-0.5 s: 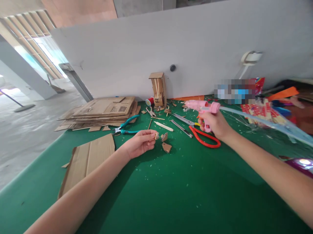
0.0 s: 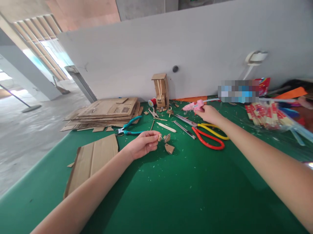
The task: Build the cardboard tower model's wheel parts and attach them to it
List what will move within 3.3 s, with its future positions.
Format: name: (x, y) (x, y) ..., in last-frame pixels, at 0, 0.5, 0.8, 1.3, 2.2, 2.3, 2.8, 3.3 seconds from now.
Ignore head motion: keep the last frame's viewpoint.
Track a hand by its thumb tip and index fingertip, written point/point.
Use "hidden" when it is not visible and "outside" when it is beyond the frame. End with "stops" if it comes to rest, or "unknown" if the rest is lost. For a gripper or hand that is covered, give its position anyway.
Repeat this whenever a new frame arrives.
left hand: (160, 137)/(159, 138) (160, 138)/(160, 138) (160, 138)/(160, 137) (160, 139)/(160, 138) (167, 145)/(175, 147) (168, 146)/(174, 151) (169, 147)/(172, 153) (163, 143)/(170, 146)
right hand: (194, 112)/(197, 113) (195, 122)/(201, 123) (164, 144)/(163, 146) (179, 133)/(181, 140) (178, 136)/(176, 140) (179, 140)/(174, 143) (181, 145)/(173, 146) (170, 148)/(170, 147)

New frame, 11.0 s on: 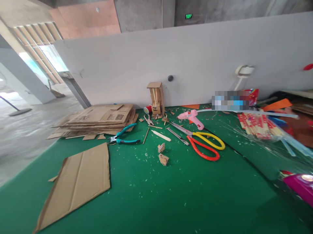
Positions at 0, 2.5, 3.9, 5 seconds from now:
pink hot glue gun: (191, 116) (191, 116) (191, 116) (193, 166)

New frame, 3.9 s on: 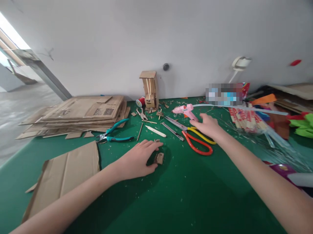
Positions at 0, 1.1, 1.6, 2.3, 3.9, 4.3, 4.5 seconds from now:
pink hot glue gun: (186, 110) (190, 163) (187, 162) (188, 165) (193, 156) (191, 162) (189, 162)
left hand: (155, 163)/(164, 146) (155, 161)/(161, 155) (156, 160)/(161, 159) (157, 160)/(161, 158) (156, 160)/(160, 159) stops
right hand: (191, 121)/(198, 117) (181, 168)/(192, 170) (179, 165)/(190, 168) (179, 170)/(193, 170) (181, 162)/(182, 163) (181, 165)/(191, 169) (180, 165)/(190, 168)

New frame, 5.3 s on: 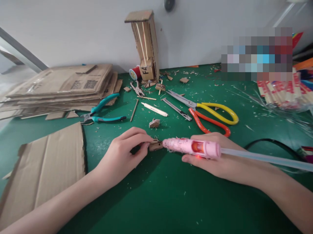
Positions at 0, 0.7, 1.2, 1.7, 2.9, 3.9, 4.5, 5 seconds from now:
pink hot glue gun: (192, 148) (192, 147) (193, 146) hidden (192, 145) (192, 146) (194, 155) (194, 155)
left hand: (147, 143)/(153, 143) (146, 143)/(153, 143) (145, 143)/(153, 142) (161, 159)/(154, 130) (149, 154)/(155, 125) (149, 154)/(156, 128) (150, 153)/(155, 129) (150, 153)/(157, 141)

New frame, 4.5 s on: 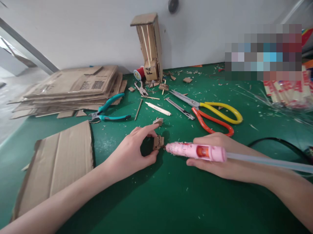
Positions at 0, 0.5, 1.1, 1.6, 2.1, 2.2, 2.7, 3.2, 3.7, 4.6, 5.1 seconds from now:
pink hot glue gun: (197, 151) (197, 151) (200, 152) (202, 150) (201, 151) (200, 150) (201, 152) (202, 155) (203, 154) (204, 151) (203, 159)
left hand: (154, 150)/(159, 127) (154, 149)/(161, 138) (155, 149)/(161, 138) (154, 150)/(156, 135) (154, 150)/(158, 138) (155, 150)/(159, 139) (155, 150)/(160, 138) (155, 151)/(161, 139) (154, 151)/(160, 138) (155, 151)/(158, 136) (155, 151)/(157, 134)

